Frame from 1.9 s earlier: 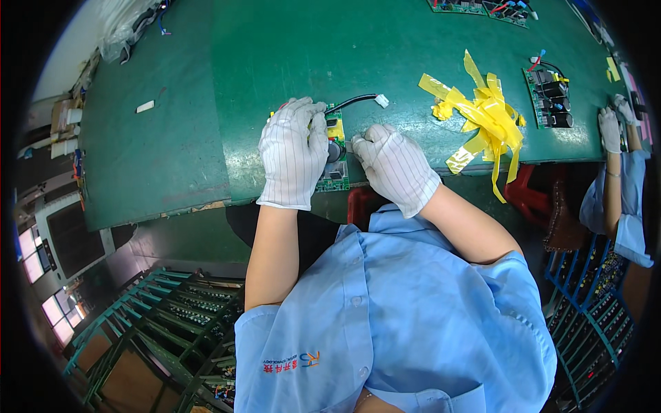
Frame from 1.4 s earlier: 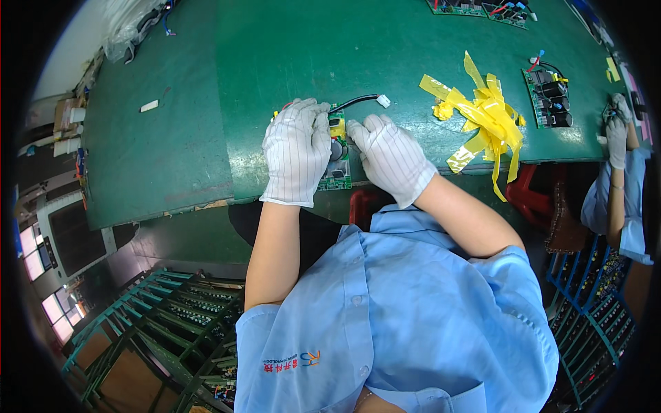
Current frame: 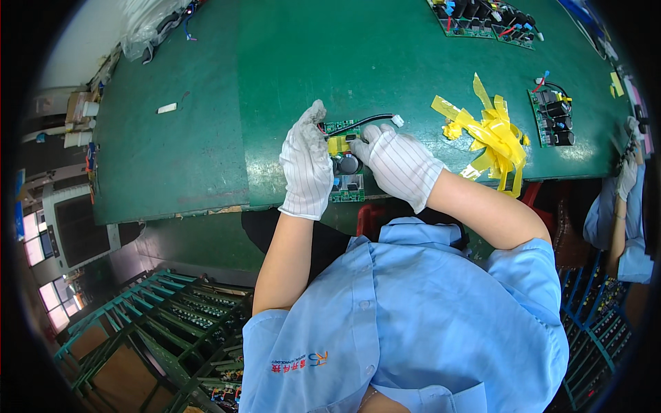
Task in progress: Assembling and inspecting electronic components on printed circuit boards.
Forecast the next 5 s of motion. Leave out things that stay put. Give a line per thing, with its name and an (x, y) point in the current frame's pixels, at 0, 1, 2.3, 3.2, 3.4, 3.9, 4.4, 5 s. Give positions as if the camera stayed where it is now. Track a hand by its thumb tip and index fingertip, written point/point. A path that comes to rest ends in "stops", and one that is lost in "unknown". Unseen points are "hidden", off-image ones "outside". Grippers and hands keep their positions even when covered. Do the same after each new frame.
short piece of yellow tape: (339, 146) (339, 146) (317, 148) (314, 148) (307, 147) hidden hidden (524, 152)
left hand: (312, 128)/(315, 107) (316, 132)/(318, 110) (311, 142)/(294, 118) unknown
right hand: (375, 159)/(357, 143) (383, 164)/(360, 142) (351, 143)/(355, 139) (349, 144)/(348, 141) (341, 146)/(342, 139) (343, 148)/(340, 148) (514, 121)/(512, 113) (517, 177)/(519, 161)

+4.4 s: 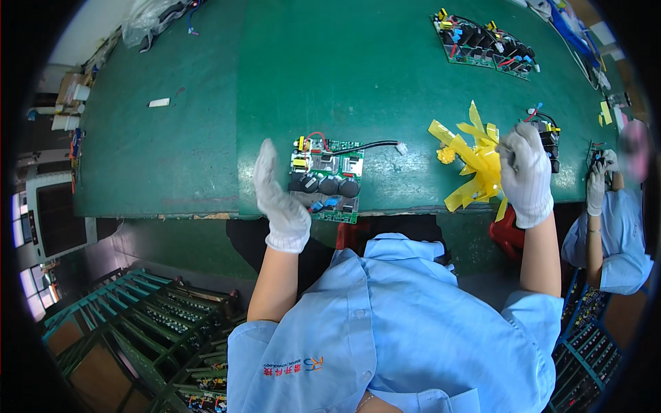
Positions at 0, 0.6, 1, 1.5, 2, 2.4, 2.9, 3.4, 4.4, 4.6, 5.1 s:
small green circuit board with black cable: (325, 180) (325, 180) (325, 180) (327, 179) (297, 177) (298, 183) (298, 185) (299, 184) (302, 186) (301, 186) (310, 184)
small metal blade: hidden hidden hidden hidden hidden (331, 183) (313, 179) (308, 172) (297, 158) (295, 157) (336, 152)
left hand: (291, 193)/(267, 147) (303, 204)/(288, 163) (281, 201)/(270, 166) (325, 190)/(314, 165) (250, 161)/(284, 144) (259, 172)/(298, 153) (254, 176)/(297, 154) (255, 174)/(301, 154) (256, 173)/(299, 148) (256, 174)/(300, 151) (264, 172)/(306, 150)
right hand: (505, 149)/(504, 142) (501, 200)/(505, 186) (496, 206)/(503, 180) (493, 224)/(523, 178) (415, 216)/(419, 186) (340, 193)/(332, 177) (323, 189)/(317, 181) (327, 180)/(311, 164) (309, 166)/(303, 154) (306, 165)/(295, 150) (327, 142)/(308, 124)

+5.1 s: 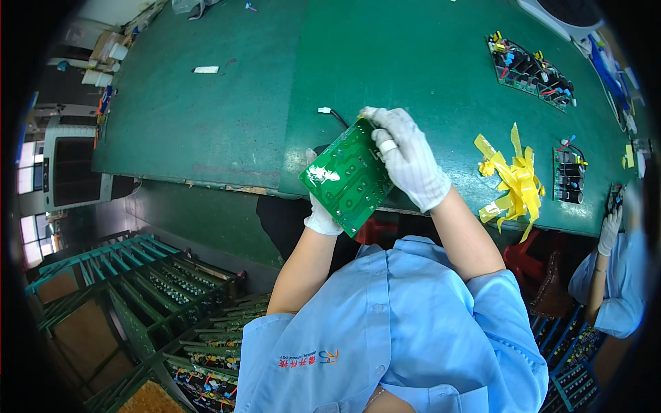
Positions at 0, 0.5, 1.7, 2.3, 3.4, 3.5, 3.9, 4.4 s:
small green circuit board with black cable: (349, 176) (338, 172) (385, 166) (486, 127) hidden hidden hidden hidden
left hand: (305, 156)/(352, 141) (299, 160)/(338, 146) (327, 132)/(325, 134) (303, 136)/(306, 139) (317, 117)/(318, 129) (302, 121)/(305, 128) (185, 356)/(179, 352) (220, 381)/(220, 382)
right hand: (379, 136)/(365, 115) (490, 181)/(490, 163) (404, 172)/(407, 153) (497, 152)/(504, 132) unknown

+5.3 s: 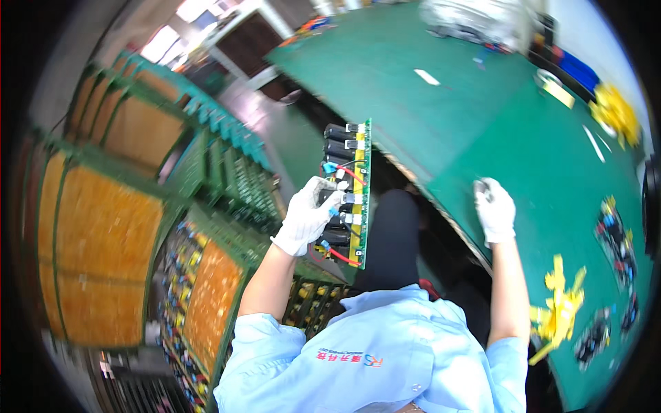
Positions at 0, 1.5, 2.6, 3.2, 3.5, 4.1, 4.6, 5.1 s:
long green circuit board with capacitors: (347, 194) (479, 201) (479, 202) (472, 206) (477, 213) (474, 210) stops
long strip of yellow tape: (360, 186) (503, 190) stops
left hand: (339, 194)/(335, 189) (440, 186)/(431, 159) (433, 203)/(438, 198) (429, 167)/(442, 152) (479, 182)/(471, 168) (478, 165)/(477, 160) (475, 161)/(477, 143) (494, 240)/(494, 226)
right hand: (478, 188)/(484, 183) (500, 239)/(526, 222) (504, 241)/(523, 232) (507, 240)/(522, 235) (504, 237)/(517, 234) (499, 239)/(513, 235) (503, 239)/(516, 236) (515, 256)/(531, 249)

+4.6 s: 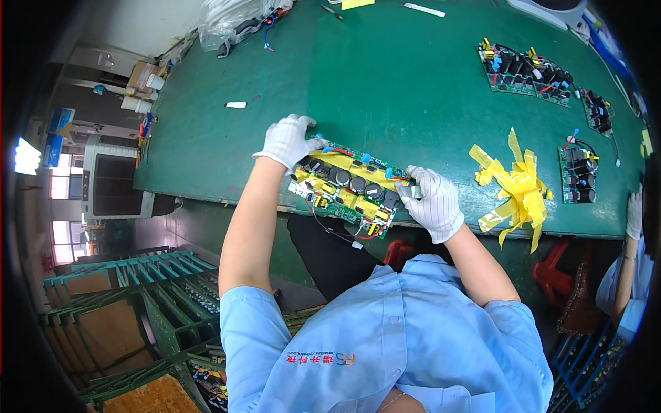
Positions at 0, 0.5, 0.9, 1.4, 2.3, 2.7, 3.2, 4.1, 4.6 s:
small metal blade: (411, 192) (424, 185) (416, 202) (401, 216) hidden hidden (429, 183) hidden hidden
long strip of yellow tape: (355, 168) (355, 168) (355, 168) (355, 168) (355, 168) (355, 168) (328, 167) (351, 172) (347, 165)
left hand: (320, 142)/(310, 124) (392, 196)/(381, 186) (388, 191)/(374, 187) (394, 184)/(379, 182) (383, 184)/(381, 179) (375, 193)/(379, 183) (384, 193)/(379, 191) (336, 173)/(339, 171) (334, 175)/(339, 172)
right hand: (400, 187)/(410, 172) (426, 189)/(436, 168) (423, 212)/(423, 199) (411, 225)/(409, 217) (411, 207)/(401, 197) (402, 198)/(392, 190) (415, 174)/(412, 154) (385, 187)/(390, 175) (389, 184)/(393, 177)

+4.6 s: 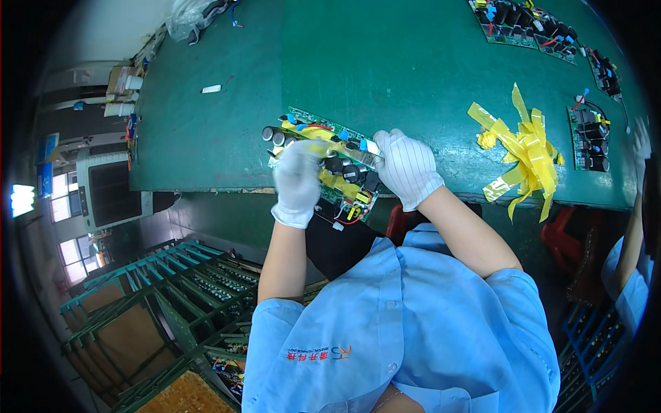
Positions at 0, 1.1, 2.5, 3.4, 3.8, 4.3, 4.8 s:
long strip of yellow tape: (322, 139) (247, 139) (276, 161) (257, 141) (250, 143) (241, 130) (151, 145)
left hand: (314, 150)/(320, 145) (193, 151)/(200, 135) (264, 188)/(275, 183) (219, 138)/(235, 135) (199, 150)/(213, 142) (180, 133)/(190, 125) (121, 170)/(129, 153)
right hand: (378, 152)/(382, 144) (378, 150)/(382, 143) (339, 140)/(354, 115) (289, 133)/(295, 126) (302, 134)/(307, 131) (300, 139)/(308, 133) (290, 134)/(305, 131)

